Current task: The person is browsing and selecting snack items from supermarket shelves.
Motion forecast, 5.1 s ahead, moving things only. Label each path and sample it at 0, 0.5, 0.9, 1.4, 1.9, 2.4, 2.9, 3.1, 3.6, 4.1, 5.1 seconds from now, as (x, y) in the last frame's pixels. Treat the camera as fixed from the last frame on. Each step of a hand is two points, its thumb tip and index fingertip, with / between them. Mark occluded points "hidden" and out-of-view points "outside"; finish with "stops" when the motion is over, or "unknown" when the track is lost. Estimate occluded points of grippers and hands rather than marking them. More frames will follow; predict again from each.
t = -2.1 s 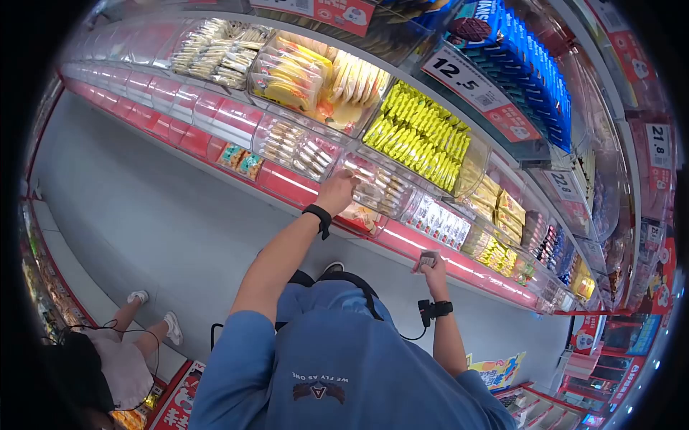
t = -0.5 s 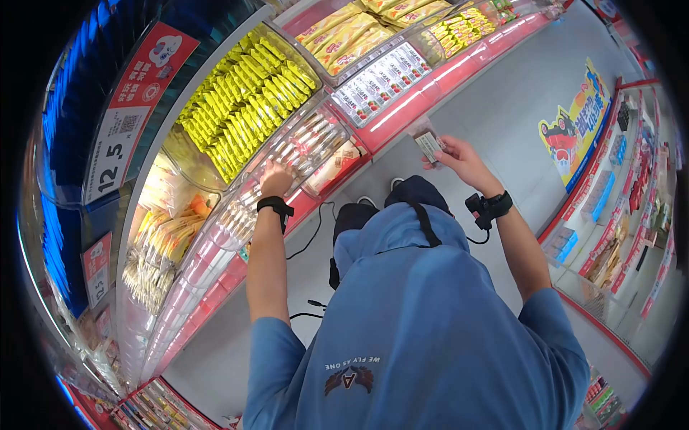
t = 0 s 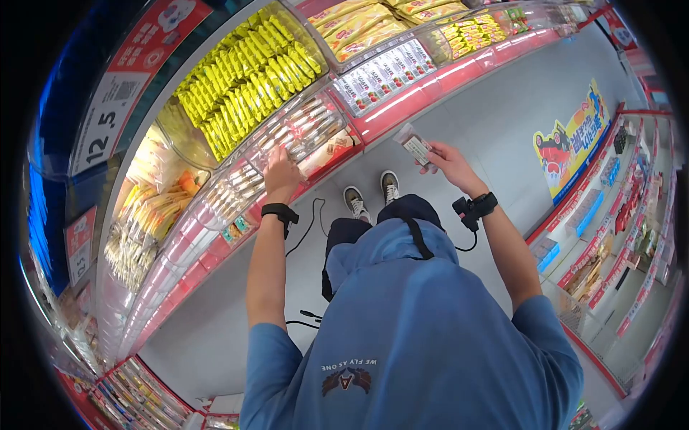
small clear-wrapped brown snack with white label: (416, 148) (329, 188) (300, 243) (286, 254) (301, 129) (311, 128) hidden hidden hidden hidden hidden
left hand: (292, 166)/(284, 148) (317, 193)/(313, 185) (290, 256)/(285, 248) (282, 262)/(276, 257) (287, 289)/(288, 283) (320, 341)/(323, 335) (312, 345)/(314, 341) (290, 351)/(292, 347) (231, 381)/(227, 380) (209, 393)/(206, 391) outside
right hand: (426, 155)/(417, 150) (334, 180)/(333, 181) (315, 147)/(308, 141) (290, 231)/(269, 218) (311, 135)/(297, 123) (316, 138)/(309, 126) (315, 131)/(309, 123) (303, 134)/(296, 123) (218, 256)/(213, 256) (209, 283)/(209, 278) (179, 387)/(181, 386)

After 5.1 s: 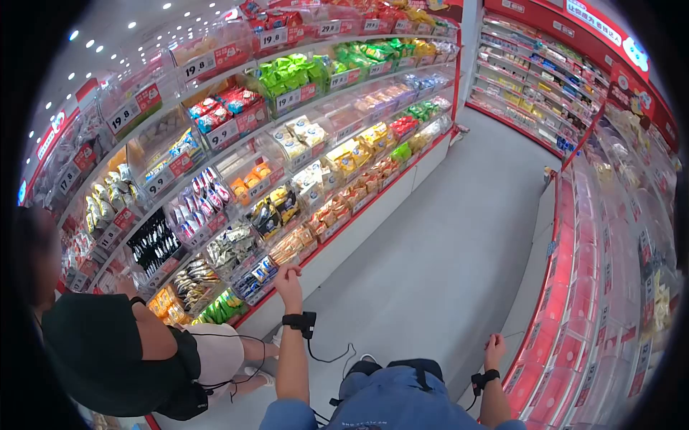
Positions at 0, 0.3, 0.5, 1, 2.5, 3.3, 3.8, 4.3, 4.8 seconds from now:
left hand: (292, 270)/(298, 270) (287, 242)/(293, 241) (277, 220)/(283, 219) (265, 180)/(265, 177) (306, 135)/(301, 128) (314, 128)/(316, 131) (309, 145)/(309, 145) (306, 145)/(298, 138) (306, 145)/(295, 140)
right hand: (495, 332)/(491, 334) (484, 271)/(481, 272) (454, 222)/(452, 220) (352, 153)/(350, 150) (315, 133)/(318, 112) (330, 125)/(327, 127) (326, 128)/(327, 129) (310, 136)/(306, 126) (316, 142)/(313, 134)

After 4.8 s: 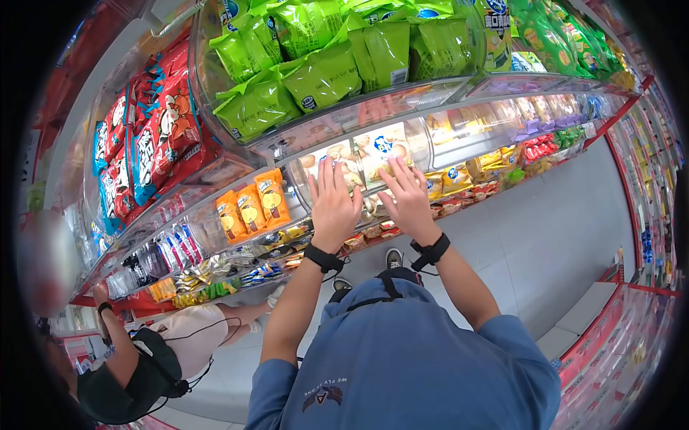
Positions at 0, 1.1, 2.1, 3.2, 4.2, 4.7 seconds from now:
left hand: (357, 188)/(339, 164) (294, 283)/(297, 272) (239, 311)/(238, 303) (249, 294)/(252, 288) (225, 316)/(213, 300) (269, 268)/(240, 241)
right hand: (379, 193)/(382, 168) (395, 214)/(385, 202) (258, 216)/(250, 196) (261, 218)/(263, 193) (234, 276)/(207, 257) (263, 316)/(245, 290)

